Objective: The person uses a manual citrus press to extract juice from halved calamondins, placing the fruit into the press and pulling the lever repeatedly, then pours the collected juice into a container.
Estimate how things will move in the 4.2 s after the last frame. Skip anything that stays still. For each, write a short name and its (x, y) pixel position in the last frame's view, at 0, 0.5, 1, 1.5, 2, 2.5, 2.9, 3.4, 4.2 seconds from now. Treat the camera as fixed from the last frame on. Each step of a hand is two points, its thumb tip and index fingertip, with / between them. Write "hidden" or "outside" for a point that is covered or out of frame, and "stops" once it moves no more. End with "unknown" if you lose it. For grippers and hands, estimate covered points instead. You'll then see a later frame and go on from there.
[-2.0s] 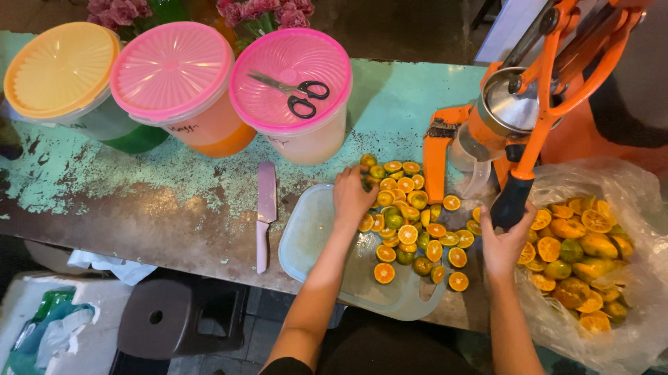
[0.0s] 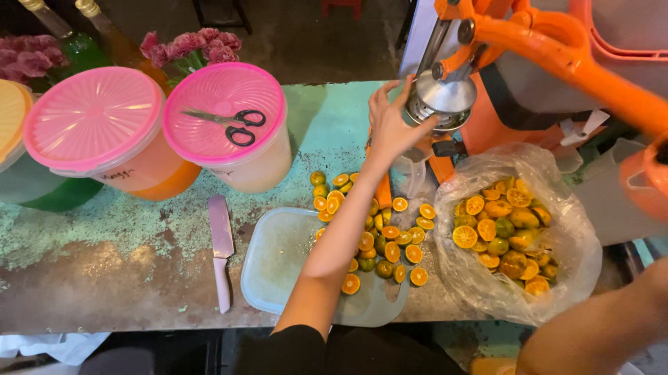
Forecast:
orange citrus press lever with black grip: (590, 78) (470, 151) (448, 138) (471, 143) (447, 136) (486, 148) (462, 143) (460, 140) (449, 135)
left hand: (431, 123)/(411, 84) (416, 71)/(409, 52) (412, 70)/(404, 55) (409, 68)/(404, 55) (406, 69)/(404, 62) (408, 72)/(403, 65) stops
right hand: (644, 235)/outside (457, 226)/(479, 207) (425, 197)/(439, 190) (455, 224)/(471, 213) (427, 198)/(438, 191) (480, 242)/(497, 231) (444, 217)/(457, 214) (441, 213)/(454, 208) (429, 199)/(438, 195)

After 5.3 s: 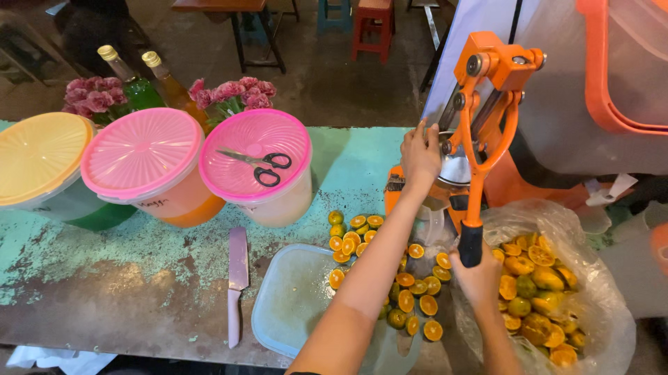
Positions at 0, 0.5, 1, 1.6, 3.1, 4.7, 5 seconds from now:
orange citrus press lever with black grip: (477, 185) (495, 196) (491, 191) (491, 192) (504, 191) (603, 126) (616, 124)
left hand: (435, 128)/(424, 119) (434, 126)/(425, 117) (435, 127)/(426, 119) (436, 127)/(428, 118) (433, 119)/(427, 111) (455, 170)/(438, 144) (456, 174)/(450, 154)
right hand: (454, 249)/(468, 242) (481, 277)/(496, 274) (473, 269)/(487, 265) (473, 272)/(489, 268) (486, 285)/(519, 273) (616, 316)/(657, 275) (586, 301)/(644, 270)

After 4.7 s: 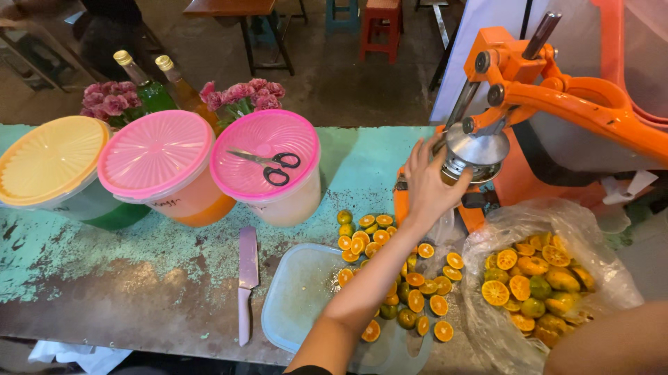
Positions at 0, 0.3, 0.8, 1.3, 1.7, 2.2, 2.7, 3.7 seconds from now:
orange citrus press lever with black grip: (616, 123) (630, 121) (555, 193) (480, 187) stops
green-yellow calamondin half: hidden hidden (418, 148) (431, 142) (439, 148) (442, 143) stops
left hand: (464, 168)/(446, 143) (465, 172)/(458, 153) (424, 153)/(411, 140) (438, 151)/(428, 129) (443, 155)/(439, 134) (445, 151)/(443, 134) stops
right hand: (628, 315)/outside (597, 301)/(658, 269) (523, 294)/(584, 280) (460, 264)/(476, 242) (455, 267)/(473, 237) (451, 268)/(474, 233) stops

